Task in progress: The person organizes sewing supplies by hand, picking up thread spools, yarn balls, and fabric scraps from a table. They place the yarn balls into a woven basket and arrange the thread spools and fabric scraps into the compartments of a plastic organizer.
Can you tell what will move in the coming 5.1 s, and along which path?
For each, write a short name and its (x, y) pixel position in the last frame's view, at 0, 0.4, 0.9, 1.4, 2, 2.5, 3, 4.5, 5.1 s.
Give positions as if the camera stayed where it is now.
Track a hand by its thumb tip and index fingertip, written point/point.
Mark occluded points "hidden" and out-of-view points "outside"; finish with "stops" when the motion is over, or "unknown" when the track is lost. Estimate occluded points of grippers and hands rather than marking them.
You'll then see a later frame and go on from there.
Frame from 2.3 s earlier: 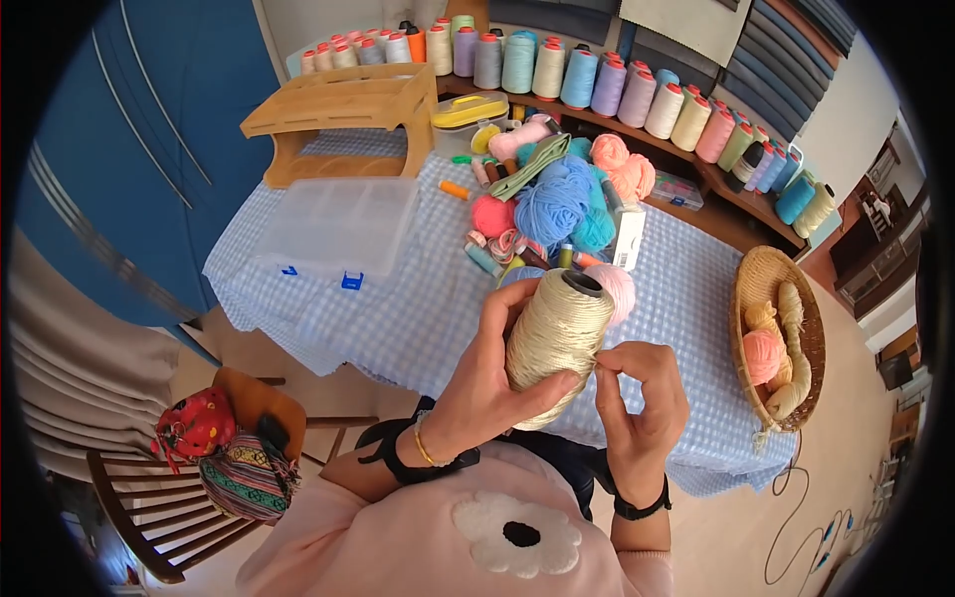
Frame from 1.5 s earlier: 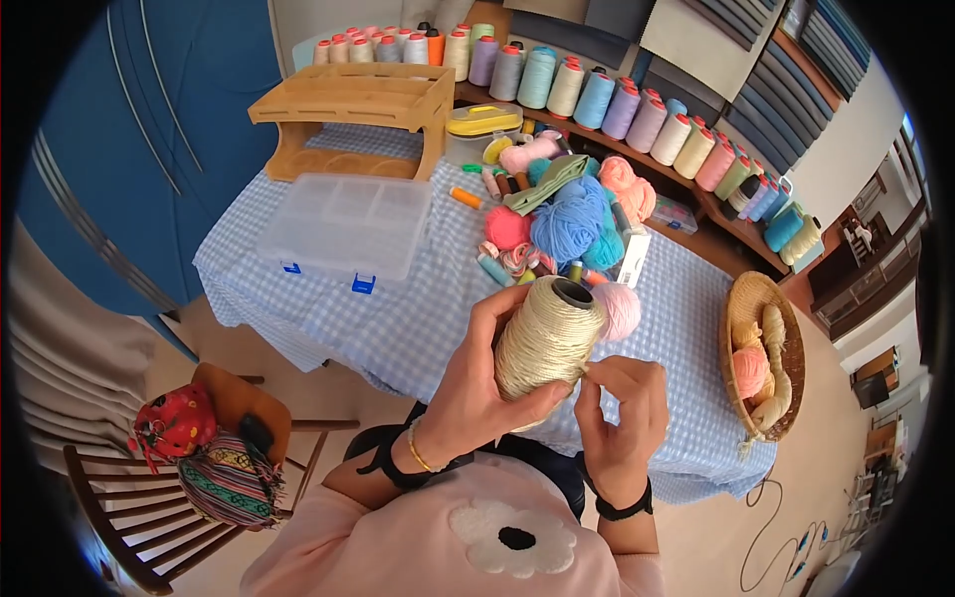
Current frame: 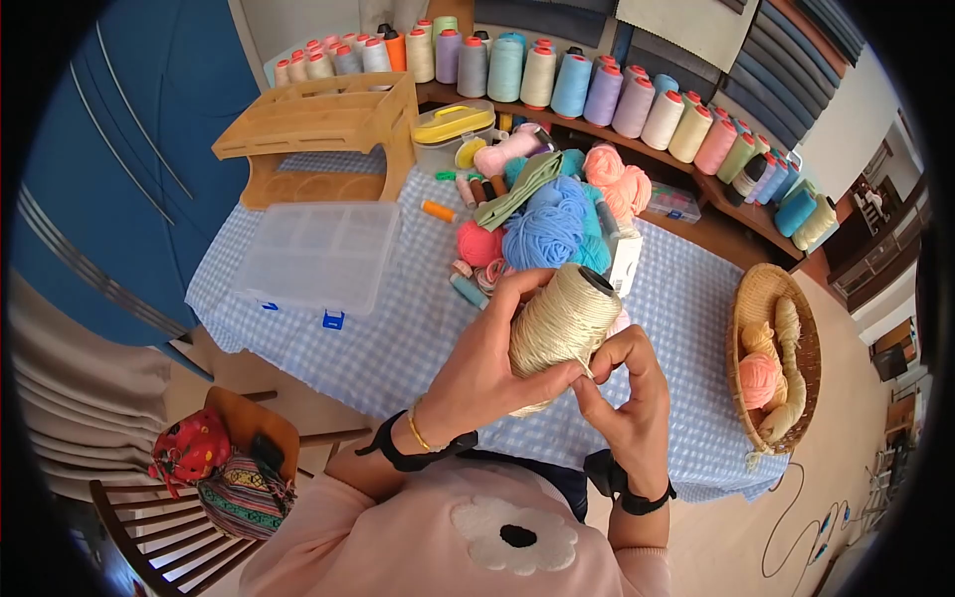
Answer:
cream thread cone: (564, 328) (564, 332) (568, 335) (570, 337) (573, 332) (573, 335) (647, 318) (799, 346) (799, 346)
chunky blue yarn skein: (545, 225) (545, 225) (545, 225) (545, 225) (545, 225) (545, 225) hidden (549, 217) (509, 206)
left hand: (573, 369)/(551, 272) (579, 369)/(556, 272) (581, 375)/(559, 279) (578, 384)/(561, 285) (582, 377)/(562, 280) (580, 380)/(567, 285) (631, 341)/(599, 246) (526, 265)/(552, 222) (482, 232)/(477, 179)
right hand: (573, 380)/(595, 371) (585, 374)/(602, 369) (606, 379)/(624, 371) (617, 365)/(637, 340) (586, 387)/(599, 370) (591, 389)/(632, 328) (594, 392)/(695, 290) (584, 315)/(596, 277) (569, 266)/(575, 221)

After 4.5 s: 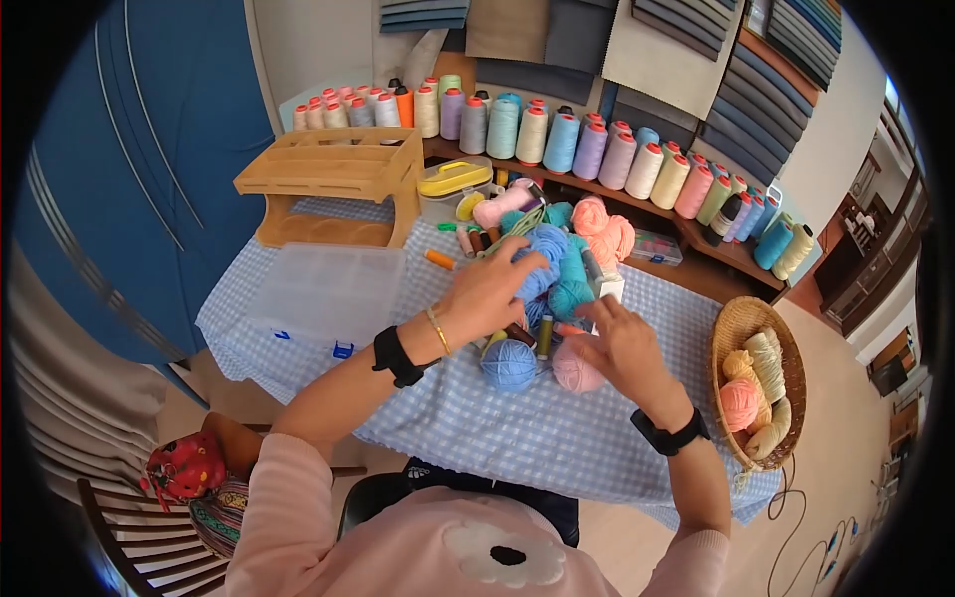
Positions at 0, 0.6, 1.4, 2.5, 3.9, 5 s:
chunky blue yarn skein: (537, 263) (502, 253) (683, 276) (781, 293) (763, 318) (763, 318)
teal yarn skein: (570, 284) (567, 270) (778, 328) (734, 349) stops
hot pink yarn skein: (477, 287) (477, 287) (477, 287) (529, 277) (596, 305) (570, 243)
left hand: (518, 306)/(541, 267) (479, 275)/(476, 230) (657, 287)/(676, 243) (519, 302)/(536, 262) (569, 327)/(594, 270) (560, 265)/(554, 236)
right hand: (569, 349)/(579, 315) (556, 307)/(562, 267) (776, 354)/(782, 328) (788, 317)/(802, 274) (591, 335)/(612, 263) (586, 362)/(596, 354)

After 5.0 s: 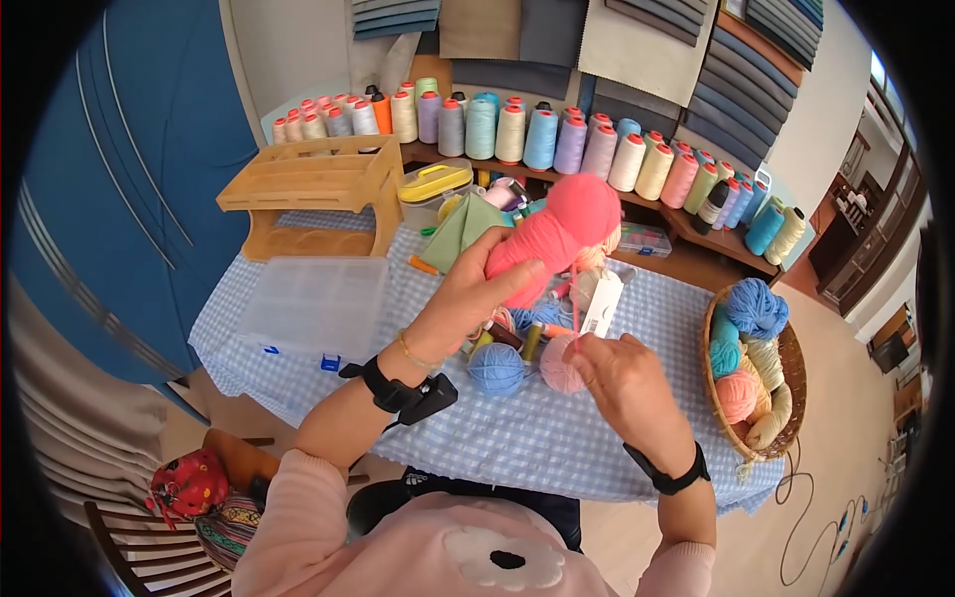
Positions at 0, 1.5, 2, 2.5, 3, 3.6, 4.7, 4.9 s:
hot pink yarn skein: (549, 242) (543, 289) (580, 371) (588, 346) (569, 421) (557, 386) (772, 375) (772, 375)
left hand: (538, 265)/(532, 236) (492, 281)/(538, 302) (545, 398)/(566, 336) (553, 376)/(564, 317) (525, 436)/(576, 381) (530, 407)/(566, 348) (577, 230)/(592, 199) (578, 222)/(588, 208)
right hand: (571, 363)/(582, 354) (685, 333)/(676, 359) (658, 316)/(657, 331) (593, 396)/(593, 385) (601, 405)/(593, 398) (566, 417)/(590, 359) (730, 373)/(745, 336) (661, 321)/(675, 283)

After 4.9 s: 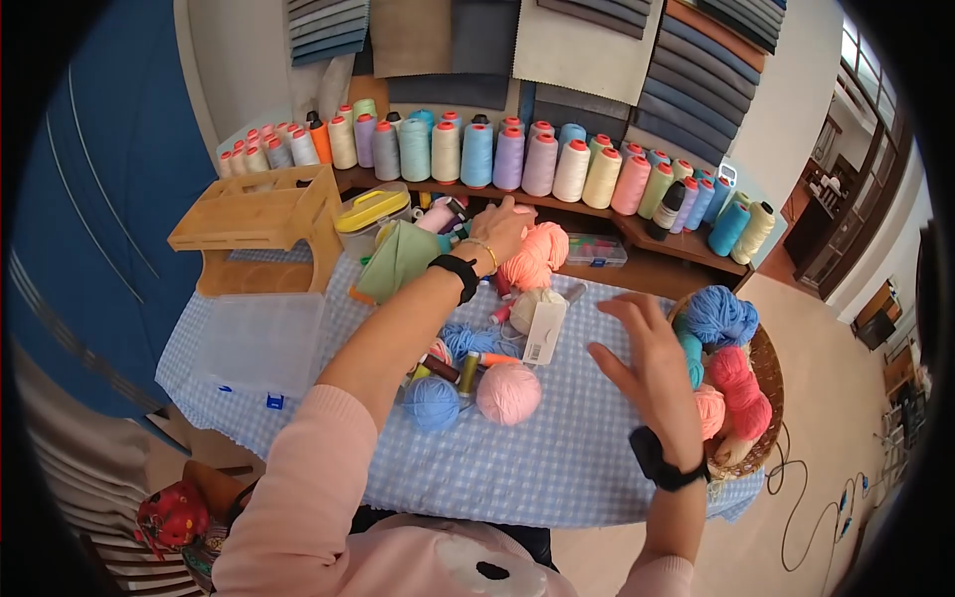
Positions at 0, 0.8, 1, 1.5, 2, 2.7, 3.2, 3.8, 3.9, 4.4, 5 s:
long peach yarn skein: (522, 228) (449, 245) (457, 254) (508, 270) (570, 295) (607, 387) (731, 407) (733, 415) stops
small peach yarn skein: (539, 255) (533, 240) (536, 246) (792, 286) (767, 370) stops
pale pink yarn ball: (509, 393) (509, 393) (509, 393) (509, 393) (509, 393) (509, 393) (509, 393) (527, 410) (528, 418) (510, 418) (794, 327)
left hand: (521, 238)/(531, 222) (421, 261)/(437, 240) (421, 272)/(446, 248) (470, 288)/(494, 262) (530, 315)/(556, 292) (526, 433)/(571, 360) (484, 431)/(535, 382) (502, 429)/(542, 395) (500, 434)/(536, 395) (498, 440)/(522, 387) (504, 342)/(524, 295)
right hand: (599, 349)/(613, 307) (506, 255)/(508, 248) (532, 265)/(540, 251) (811, 311)/(812, 301) (791, 385)/(790, 368) (612, 423)/(631, 356) (735, 430)/(756, 410) (558, 449)/(572, 386) (531, 452)/(546, 378) (511, 447)/(526, 366) (783, 344)/(819, 311)

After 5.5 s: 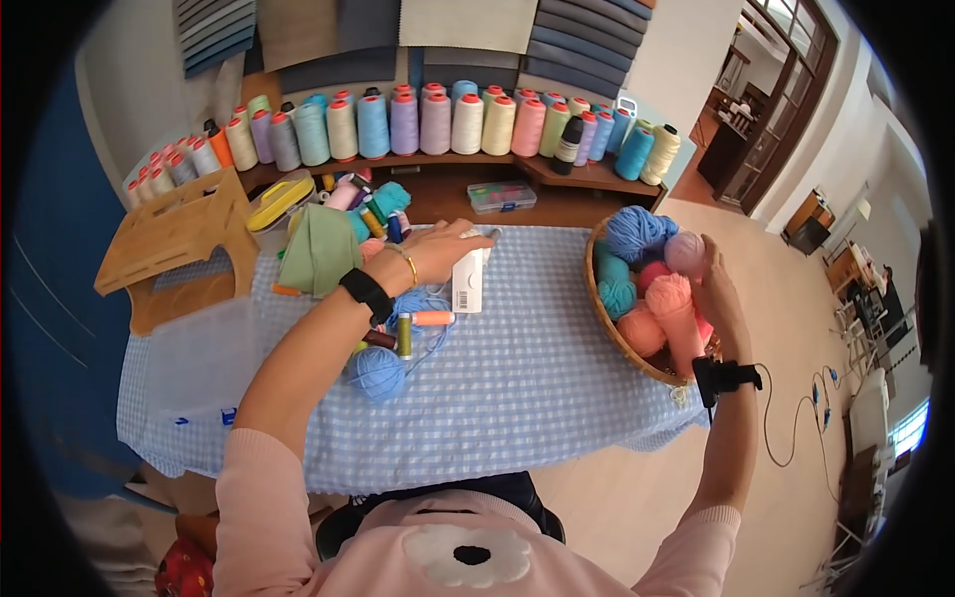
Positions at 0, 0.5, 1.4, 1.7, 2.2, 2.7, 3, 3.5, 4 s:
chunky blue yarn skein: (640, 234) (640, 234) (624, 223) (629, 221) (640, 228) stops
long peach yarn skein: (677, 319) (677, 319) (677, 319) (677, 319) (677, 319) (677, 319) (677, 319) (677, 319) (626, 388)
white yarn ball: (472, 243) (469, 244) hidden hidden (474, 236) (495, 277) (476, 308) (449, 301) (448, 299)
left hand: (449, 264)/(494, 241) (458, 270)/(479, 235) (454, 274)/(477, 238) (460, 273)/(480, 237) (461, 263)/(480, 213) (478, 307)/(510, 258) (457, 333)/(497, 295) (434, 330)/(468, 288) (440, 323)/(465, 279)
right hand: (682, 270)/(701, 238) (686, 269)/(692, 229) (651, 239)/(639, 205) (653, 226)/(650, 187) (551, 323)/(532, 281) (529, 339)/(523, 319) (573, 338)/(579, 320) (612, 383)/(602, 363) (602, 388)/(597, 372)

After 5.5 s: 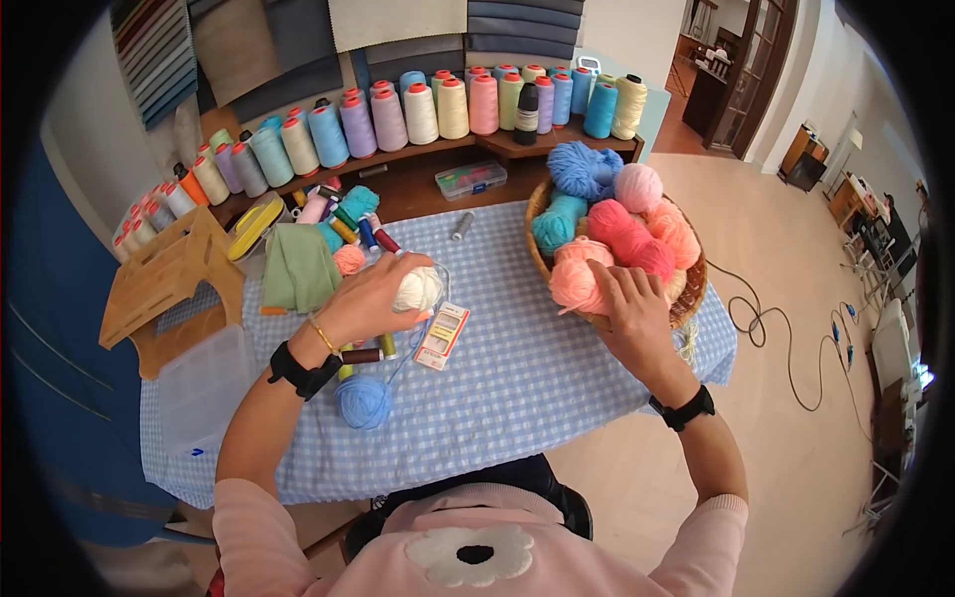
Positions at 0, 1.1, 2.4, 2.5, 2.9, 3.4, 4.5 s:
white yarn ball: (416, 288) (502, 241) (341, 211) (326, 231) (385, 365) (320, 283) (441, 339)
left hand: (422, 315)/(424, 267) (494, 270)/(513, 210) (320, 224)/(343, 171) (316, 246)/(325, 192) (379, 411)/(397, 321) (321, 317)/(325, 233) (419, 401)/(395, 286)
right hand: (587, 310)/(594, 259) (712, 293)/(716, 278) (465, 359)/(476, 343) (444, 378)/(449, 364) (386, 316)/(399, 307) (420, 355)/(415, 343) (462, 378)/(430, 285)

